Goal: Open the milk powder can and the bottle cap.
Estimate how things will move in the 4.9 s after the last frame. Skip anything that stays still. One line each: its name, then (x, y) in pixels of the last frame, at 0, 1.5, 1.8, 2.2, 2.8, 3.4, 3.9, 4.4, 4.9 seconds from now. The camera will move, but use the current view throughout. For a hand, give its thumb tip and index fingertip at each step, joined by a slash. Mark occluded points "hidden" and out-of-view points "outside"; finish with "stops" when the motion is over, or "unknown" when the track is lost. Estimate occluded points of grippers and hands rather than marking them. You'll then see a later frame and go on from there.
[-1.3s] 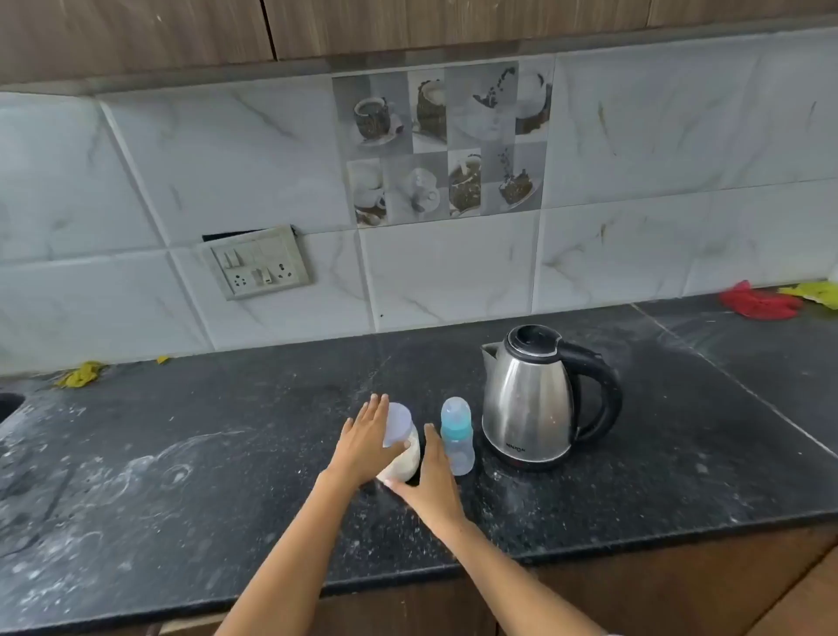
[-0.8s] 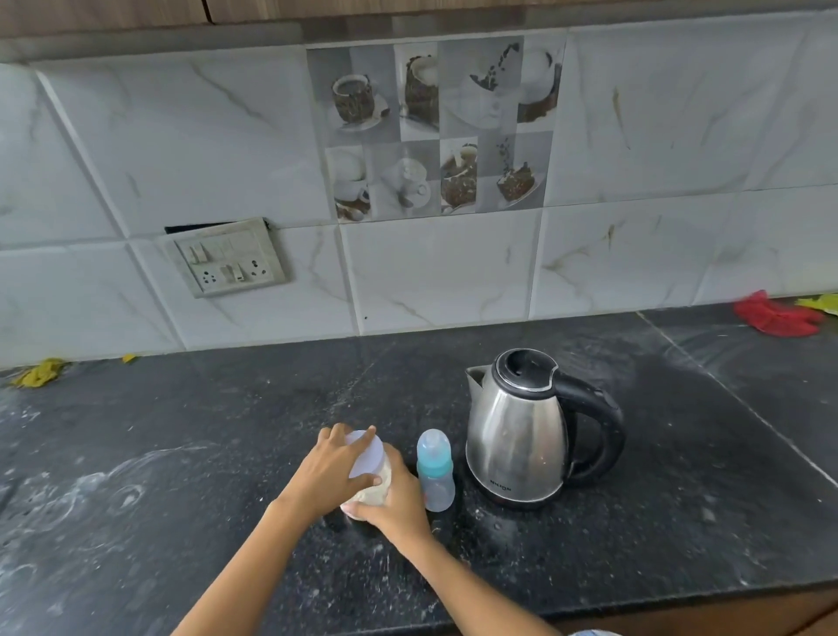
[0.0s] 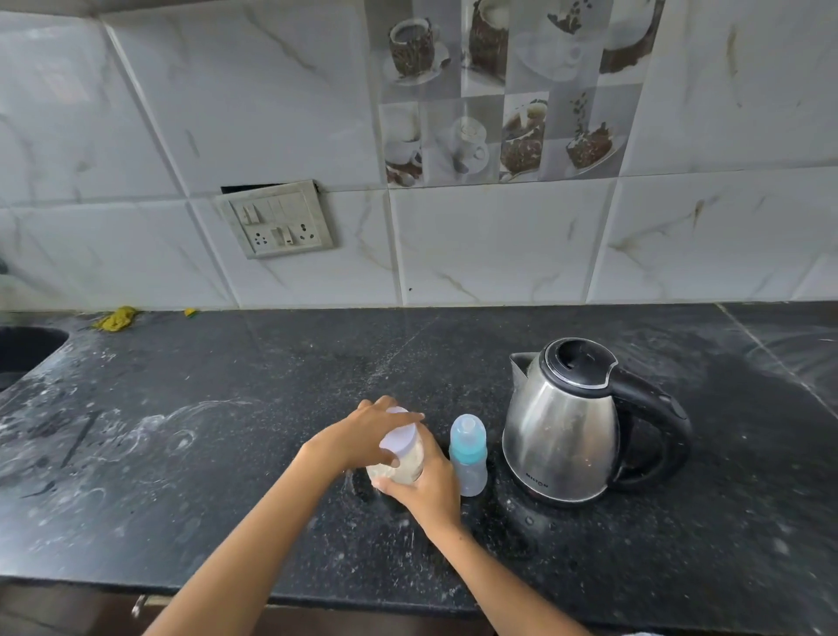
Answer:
round lavender jar lid: (398, 433) (373, 534) stops
blue baby bottle cap with clear dome: (467, 438) (467, 438) (467, 438) (471, 442) (462, 435) (464, 437) (466, 438) (454, 515) (471, 547)
left hand: (399, 458)/(420, 408) (400, 559)/(364, 518) (402, 547)/(367, 508) (472, 467)/(476, 402) (476, 452)/(470, 407) (484, 451)/(459, 419) (481, 456)/(464, 417) (471, 541)/(469, 493) (464, 506)/(455, 460)
right hand: (374, 479)/(407, 426) (443, 510)/(440, 502) (475, 503)/(474, 489) (455, 482)/(480, 439) (449, 475)/(467, 453) (451, 471)/(476, 463) (442, 479)/(474, 467) (497, 513)/(504, 508) (490, 476)/(490, 476)

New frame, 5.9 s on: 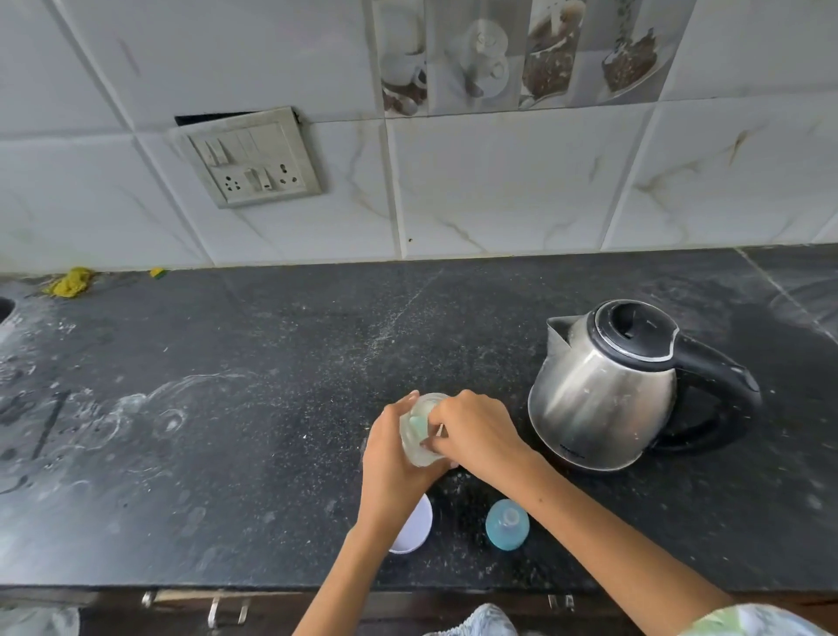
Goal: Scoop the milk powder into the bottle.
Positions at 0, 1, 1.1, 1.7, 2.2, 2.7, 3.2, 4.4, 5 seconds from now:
clear baby bottle: (489, 450) (489, 450) (489, 450) (489, 450) (489, 450) (490, 441) (495, 434) (518, 433) (513, 428)
small mint measuring scoop: (420, 425) (437, 434) (446, 430) (448, 422) (440, 411) (532, 417) (538, 424) stops
left hand: (464, 456)/(421, 402) (463, 460)/(423, 400) (460, 462)/(419, 401) (455, 458)/(412, 397) (444, 454)/(405, 396) (508, 459)/(476, 400) (516, 451)/(467, 388) (537, 451)/(496, 381) (534, 447)/(495, 379)
right hand: (424, 435)/(428, 423) (450, 433)/(439, 430) (458, 423)/(451, 417) (472, 432)/(461, 420) (464, 416)/(461, 411) (562, 436)/(560, 425) (564, 440)/(565, 430) (566, 454)/(552, 434) (569, 445)/(558, 432)

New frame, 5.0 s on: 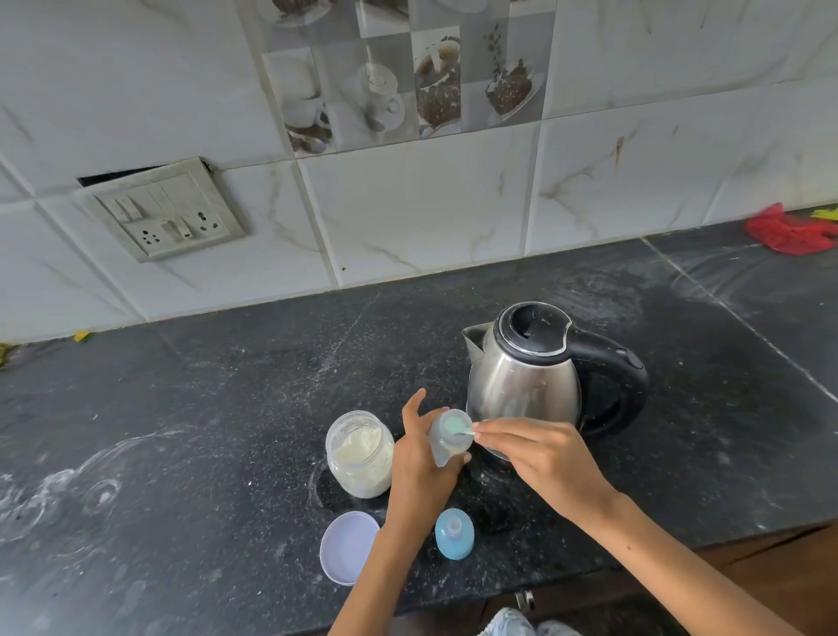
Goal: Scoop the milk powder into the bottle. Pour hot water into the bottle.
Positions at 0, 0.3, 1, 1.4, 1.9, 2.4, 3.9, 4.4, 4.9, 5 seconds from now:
small mint measuring scoop: (463, 430) (462, 429) (462, 425) (459, 430) (461, 429) (462, 433) (369, 441) stops
steel kettle with black handle: (528, 378) (528, 378) (528, 378) (528, 378) (528, 378) (528, 378) (528, 378) (528, 378) (550, 389) (564, 392)
left hand: (467, 453)/(423, 393) (464, 455)/(422, 395) (462, 455)/(423, 397) (461, 457)/(423, 400) (463, 460)/(427, 401) (464, 460)/(427, 404) (421, 502)/(406, 467) (474, 480)/(415, 421) (473, 455)/(446, 425) (472, 454)/(448, 423)
right hand: (493, 445)/(480, 435) (494, 439)/(483, 425) (489, 432)/(477, 420) (489, 435)/(475, 427) (486, 434)/(474, 428) (488, 432)/(475, 435) (419, 419)/(421, 413) (597, 386)/(607, 357) (584, 363)/(587, 317) (587, 355)/(588, 309)

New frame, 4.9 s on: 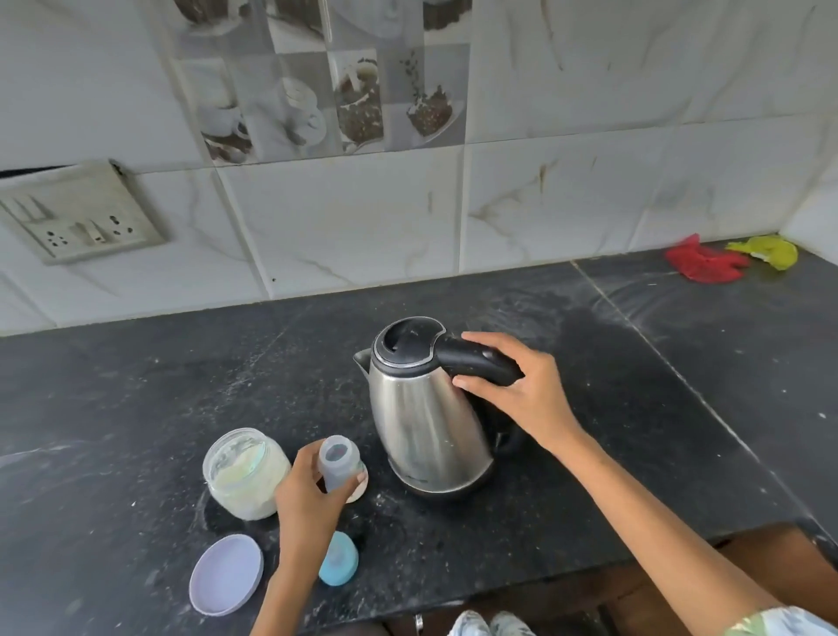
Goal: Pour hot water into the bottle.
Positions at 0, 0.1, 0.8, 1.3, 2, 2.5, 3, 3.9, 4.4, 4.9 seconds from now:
clear baby bottle: (340, 468) (341, 466) (341, 449) (347, 448) (356, 450) stops
steel kettle with black handle: (429, 409) (440, 413) (444, 410) (446, 402) (443, 398) (445, 395) stops
left hand: (362, 476)/(336, 444) (361, 475)/(337, 442) (354, 472)/(334, 434) (356, 473)/(343, 427) (362, 477)/(349, 430) (367, 477)/(353, 431) (368, 474)/(352, 429) (367, 474)/(349, 428) stops
right hand: (457, 384)/(463, 339) (457, 377)/(461, 331) (396, 371)/(384, 328) (374, 365)/(361, 330) (356, 370)/(348, 333) (352, 369)/(345, 331) (343, 361)/(339, 325) (341, 360)/(337, 328) (348, 364)/(344, 334) (344, 363)/(346, 340)

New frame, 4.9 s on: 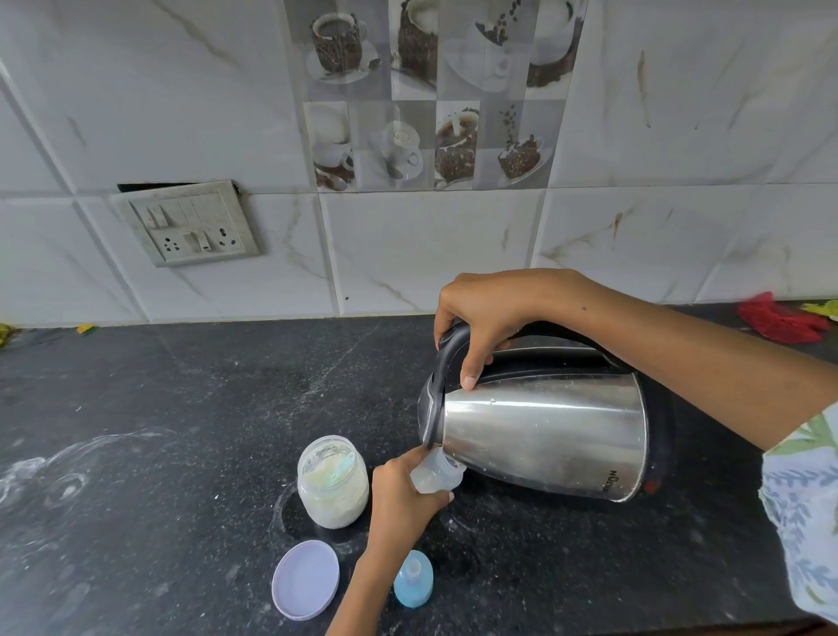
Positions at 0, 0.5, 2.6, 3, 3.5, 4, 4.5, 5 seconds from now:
steel kettle with black handle: (541, 421) (538, 428) hidden hidden hidden (553, 434) (533, 444) (516, 441)
left hand: (452, 489)/(434, 443) (449, 492)/(440, 442) (451, 488)/(445, 446) (456, 488)/(449, 443) (459, 486)/(445, 447) (454, 480)/(434, 436) (441, 474)/(420, 436) (442, 480)/(421, 441)
right hand: (461, 383)/(459, 361) (489, 388)/(468, 363) unknown

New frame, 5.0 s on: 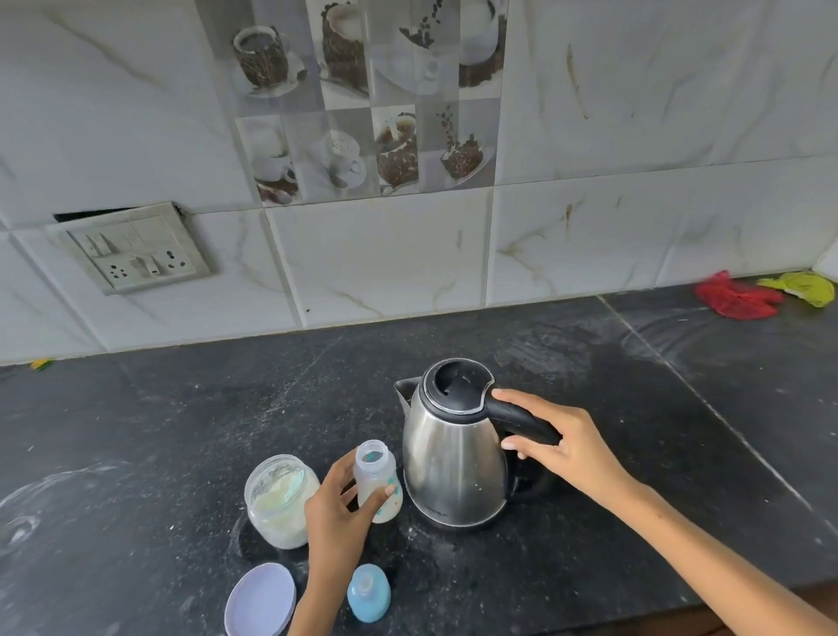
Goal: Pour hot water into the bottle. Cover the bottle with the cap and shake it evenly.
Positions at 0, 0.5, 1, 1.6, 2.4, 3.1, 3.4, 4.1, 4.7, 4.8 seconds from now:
clear baby bottle: (377, 480) (368, 495) (348, 517) (366, 529) (361, 538) (362, 542) (345, 546) (348, 568) (413, 477) (360, 547)
blue baby bottle cap with clear dome: (368, 593) (368, 593) (374, 587) (378, 497) (362, 502) (362, 475) (358, 480) (367, 494) (468, 425) (416, 465)
left hand: (391, 490)/(367, 453) (380, 504)/(354, 467) (361, 525)/(341, 488) (391, 538)/(366, 497) (384, 542)/(371, 503) (381, 539)/(375, 504) (373, 544)/(364, 506) (375, 568)/(374, 526) (383, 613)/(385, 559) (392, 627)/(388, 565)
right hand: (502, 448)/(493, 391) (472, 461)/(469, 453) (355, 615)/(372, 562) (371, 508)/(363, 465) (343, 536)/(340, 466) (357, 512)/(361, 450) (341, 514)/(367, 469) (344, 533)/(366, 450) (411, 484)/(460, 407) (386, 514)/(442, 416)

